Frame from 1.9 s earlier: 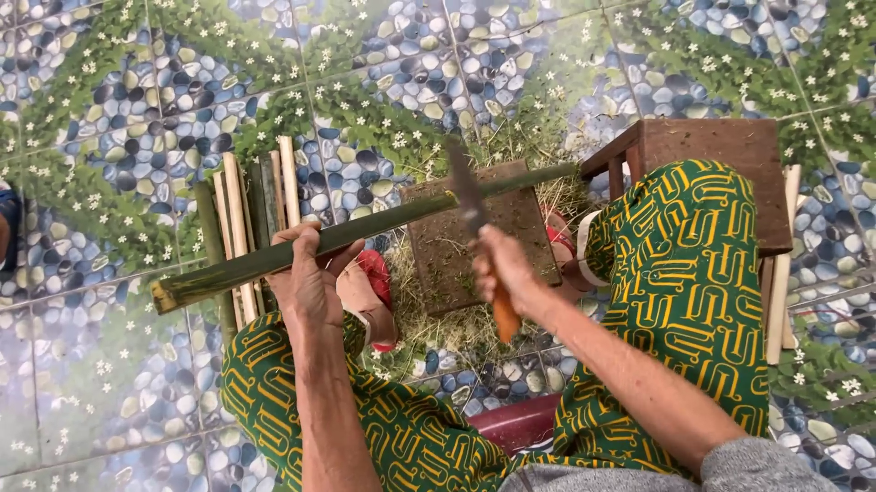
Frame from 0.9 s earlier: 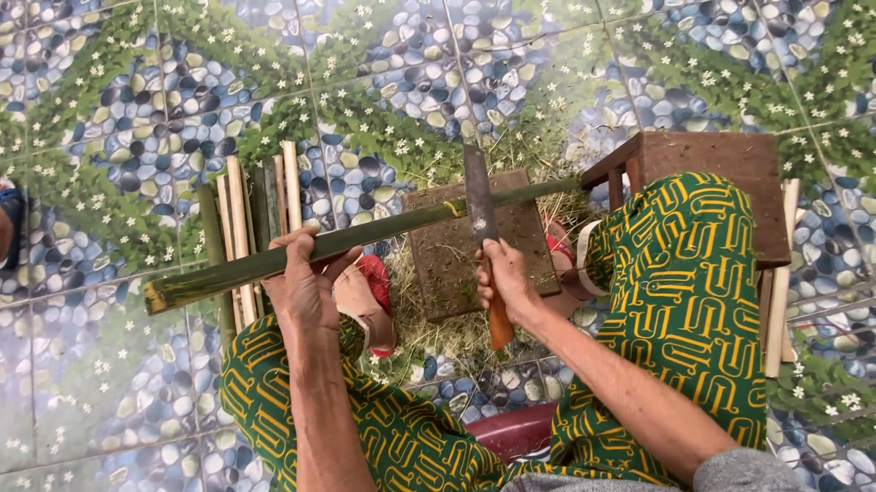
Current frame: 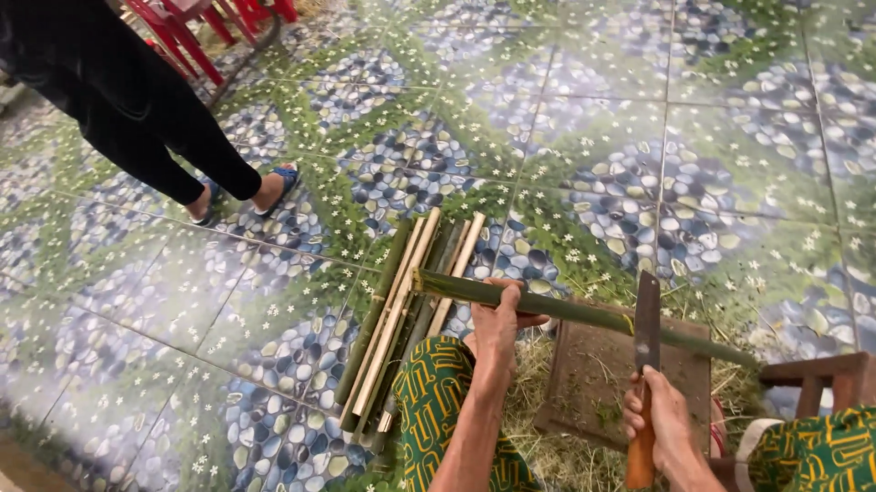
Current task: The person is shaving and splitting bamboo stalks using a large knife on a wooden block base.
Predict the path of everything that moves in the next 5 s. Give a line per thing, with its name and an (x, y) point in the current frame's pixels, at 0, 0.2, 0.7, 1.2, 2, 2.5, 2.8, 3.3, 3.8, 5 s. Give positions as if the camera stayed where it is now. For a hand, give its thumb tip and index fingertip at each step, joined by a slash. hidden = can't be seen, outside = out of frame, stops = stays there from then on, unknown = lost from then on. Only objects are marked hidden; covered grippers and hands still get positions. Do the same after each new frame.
long green bamboo stalk: (582, 314) (586, 314) (596, 325) (588, 330) (586, 352) (605, 355) (650, 352) stops
knife with orange wooden handle: (645, 376) (653, 370) (663, 347) (669, 342) (635, 345) (632, 335) (635, 329) (631, 316) (514, 225) (542, 296)
left hand: (515, 288)/(515, 288) (520, 285)/(519, 288) (532, 279)/(529, 285) (505, 271)/(519, 275) (488, 282)/(451, 304) (509, 280)/(497, 273) (509, 278)/(502, 268) (501, 276)/(502, 261) (491, 261)/(508, 249) (538, 281)/(538, 270)
right hand: (647, 369)/(629, 381) (653, 365)/(637, 376) (655, 350)/(641, 360) (653, 349)/(664, 347) (620, 351)/(623, 359) (623, 345)/(628, 358) (627, 341)/(640, 332) (623, 309)/(627, 318) (543, 263)/(543, 223) (560, 349)/(566, 335)

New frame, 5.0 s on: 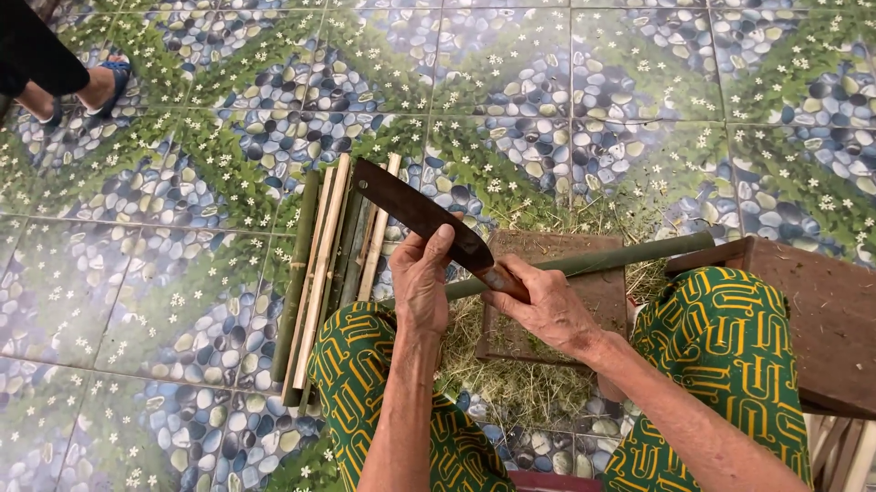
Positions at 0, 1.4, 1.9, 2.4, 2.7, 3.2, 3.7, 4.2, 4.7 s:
knife with orange wooden handle: (458, 242) (479, 222) (466, 228) (468, 240) (471, 238) (474, 239) (489, 230) stops
left hand: (451, 227)/(450, 214) (494, 239)/(492, 240) (483, 232)/(482, 237) (481, 232)/(455, 222) (484, 230)/(479, 231) (486, 229)/(483, 233) (492, 237)/(492, 234) (495, 235)/(487, 232) (496, 230)/(488, 225)
right hand: (484, 295)/(489, 278) (500, 266)/(506, 225) (524, 255)/(518, 224) (527, 252)/(515, 233) (528, 248)/(516, 233) (538, 246)/(526, 229) (520, 251)/(516, 253) (531, 241)/(524, 240) (530, 238)/(534, 240)

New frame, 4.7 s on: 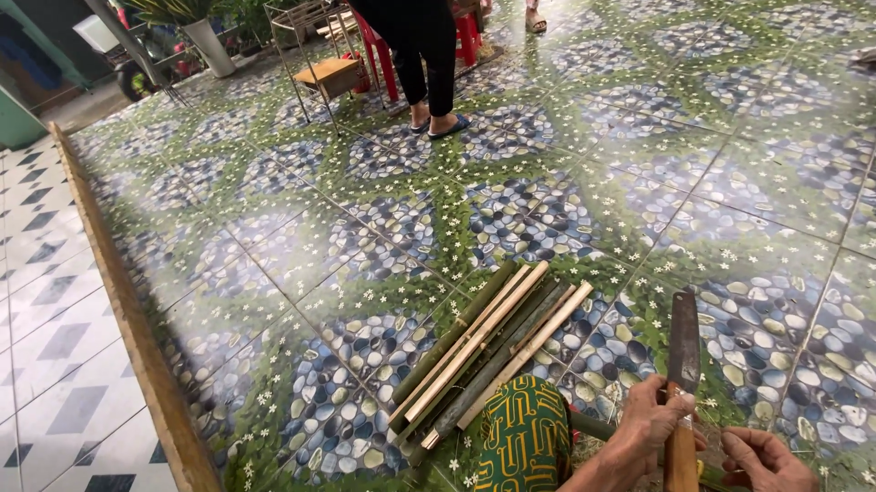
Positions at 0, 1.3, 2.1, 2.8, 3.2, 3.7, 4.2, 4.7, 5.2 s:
knife with orange wooden handle: (682, 394) (686, 393) (690, 384) (682, 398) (686, 399) (696, 410) (703, 405) (716, 411) (707, 404)
dark handleless blade with white lettering: hidden hidden hidden (462, 53) (462, 53) (623, 176) (623, 212) (799, 393) (860, 420)
left hand: (694, 398)/(684, 389) (702, 395)/(692, 388) (691, 396)/(692, 393) (696, 386)/(689, 390) (697, 392)/(694, 387) (710, 409)/(696, 414) (711, 409)/(707, 402) (715, 422)/(711, 418) (705, 415)/(705, 421)
right hand: (724, 429)/(725, 435) (705, 370)/(705, 367) (489, 278)/(495, 240) (561, 192)/(558, 185) (633, 135)/(639, 138) (569, 187)/(602, 143) (648, 166)/(671, 177) (814, 411)/(840, 435) (863, 446)/outside

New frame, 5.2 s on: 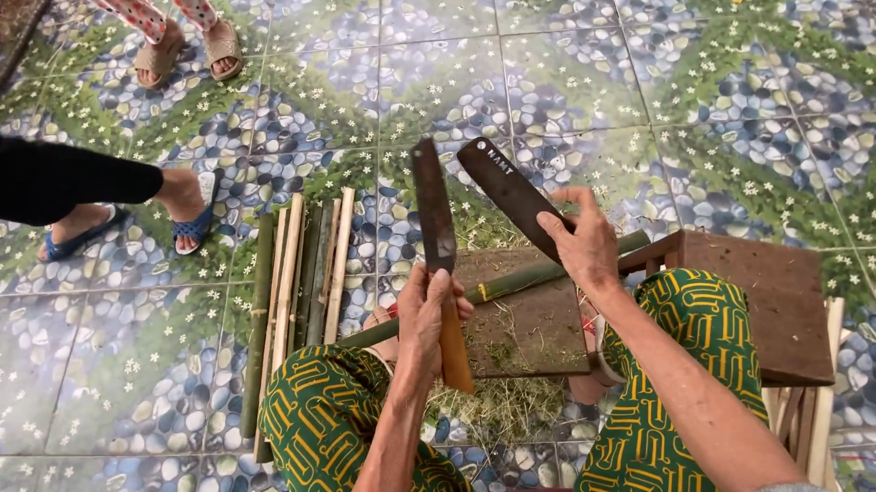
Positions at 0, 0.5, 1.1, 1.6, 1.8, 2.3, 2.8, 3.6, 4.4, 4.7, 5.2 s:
knife with orange wooden handle: (439, 260) (478, 256) (483, 253) (494, 226) (489, 230) (504, 225) (531, 212) (535, 209) (517, 229) (530, 218) (534, 220)
dark handleless blade with white lettering: (520, 202) (446, 227) (466, 247) (415, 244) (435, 241) (463, 246) (478, 256) (475, 260) (469, 261) (476, 264) (477, 265)
left hand: (442, 271)/(448, 274) (456, 265)/(459, 253) (455, 267)/(473, 249) (429, 267)/(420, 261) (444, 270)/(433, 261) (453, 277)/(453, 265) (454, 285)/(455, 277) (469, 294)/(463, 283) (465, 292)/(459, 281) (476, 301)/(467, 286) (476, 300)/(470, 294)
right hand: (540, 212)/(554, 198) (456, 279)/(471, 269) (475, 245)/(461, 236) (477, 253)/(480, 237) (472, 255)/(478, 248) (479, 246)/(492, 252) (505, 225)/(516, 231) (509, 217)/(522, 227) (489, 240)/(508, 251) (501, 228)/(521, 238) (507, 226)/(526, 237)

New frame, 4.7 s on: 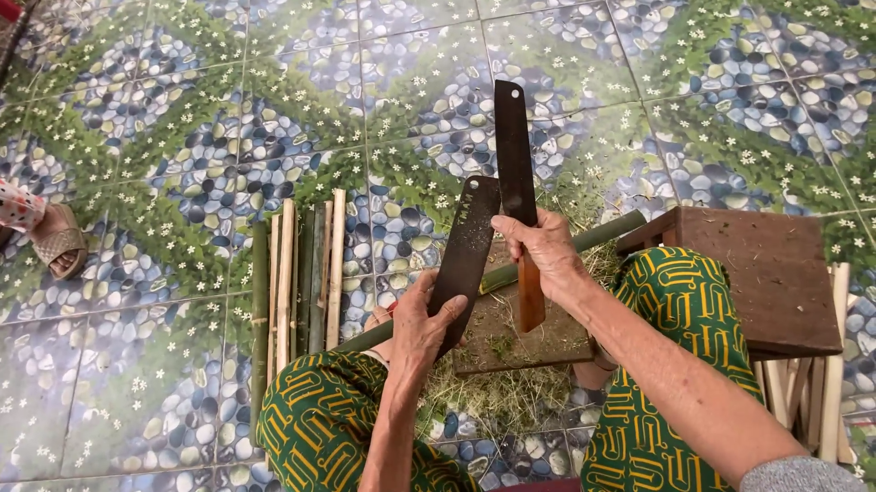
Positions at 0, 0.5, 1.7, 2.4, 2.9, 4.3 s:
knife with orange wooden handle: (519, 208) (523, 209) (489, 256) (502, 239) (508, 233) (475, 263)
dark handleless blade with white lettering: (464, 260) (466, 262) (403, 231) (393, 235) (386, 237) (429, 231)
left hand: (468, 297)/(459, 282) (468, 296)/(462, 290) (406, 279)/(400, 278) (387, 280)/(395, 281) (386, 277)/(389, 275) (419, 277)/(423, 281)
right hand: (490, 220)/(511, 228) (496, 218)/(516, 228) (474, 258)/(486, 275) (480, 243)/(496, 259) (486, 233)/(502, 246) (473, 258)/(482, 273)

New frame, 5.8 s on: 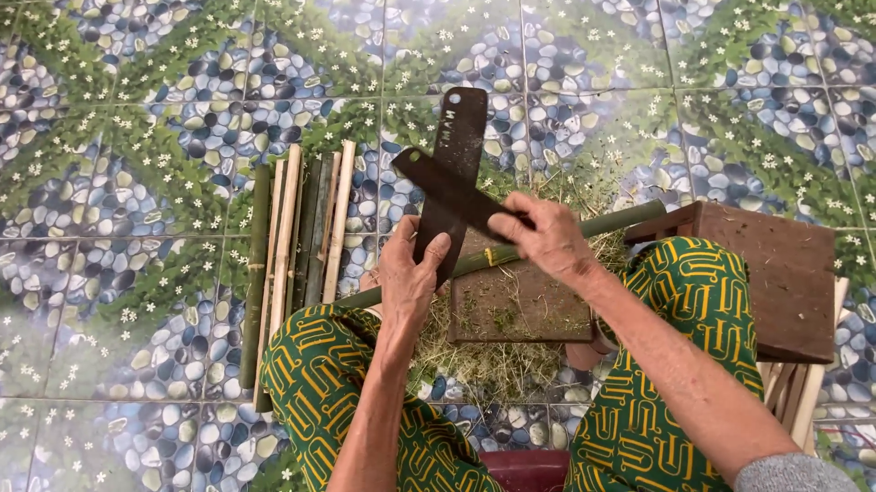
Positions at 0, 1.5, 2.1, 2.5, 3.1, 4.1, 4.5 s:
knife with orange wooden handle: (497, 219) (506, 225) (493, 246) (503, 227) (492, 209) (429, 204) (421, 194)
dark handleless blade with white lettering: (452, 184) (425, 171) (425, 172) (525, 181) (530, 178) (531, 174) (509, 195)
left hand: (447, 235)/(439, 233) (422, 233)/(417, 229) (433, 239)/(427, 209) (470, 242)/(457, 217) (521, 272)/(502, 249) (465, 232)/(464, 238) (459, 232)/(457, 242)
right hand: (495, 217)/(502, 226) (497, 219)/(500, 230) (472, 226)/(473, 196) (503, 202)/(495, 223) (503, 187)/(473, 187) (497, 224)/(488, 228) (522, 220)/(510, 231)

